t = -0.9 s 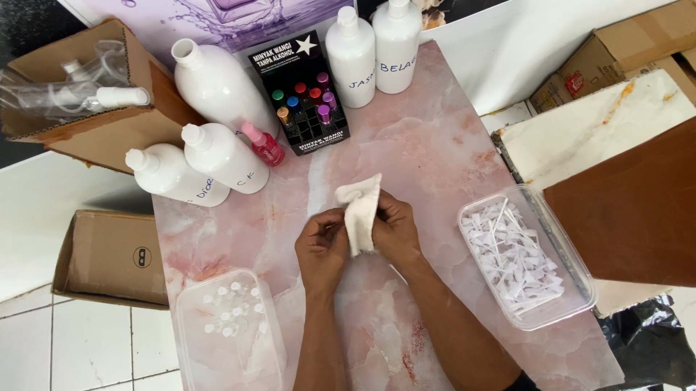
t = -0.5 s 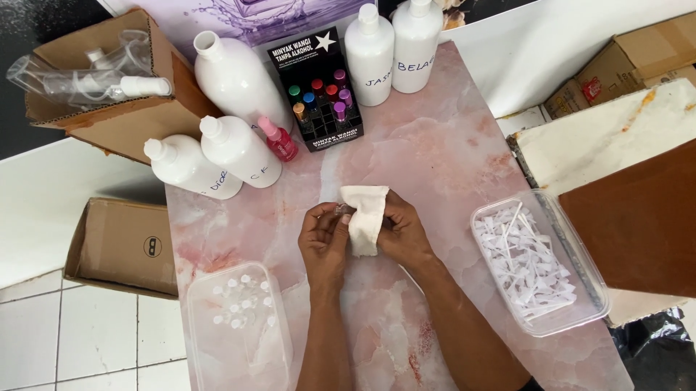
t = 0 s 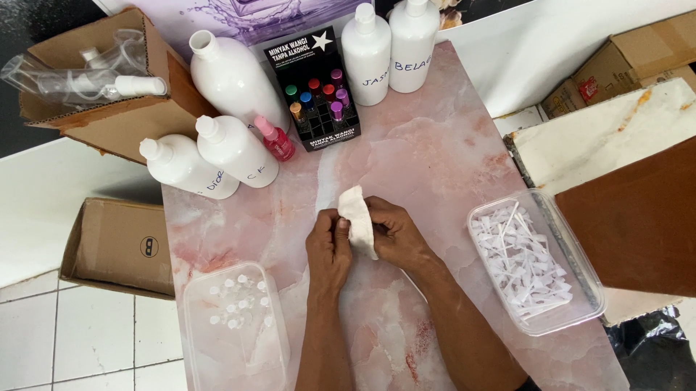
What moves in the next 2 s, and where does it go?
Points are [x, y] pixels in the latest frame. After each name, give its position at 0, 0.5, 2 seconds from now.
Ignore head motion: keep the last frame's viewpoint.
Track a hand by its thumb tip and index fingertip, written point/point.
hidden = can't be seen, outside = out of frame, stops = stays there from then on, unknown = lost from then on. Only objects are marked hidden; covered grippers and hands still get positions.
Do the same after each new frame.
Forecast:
left hand: [340, 219]/[347, 220] [323, 212]/[341, 228] [340, 215]/[339, 211]

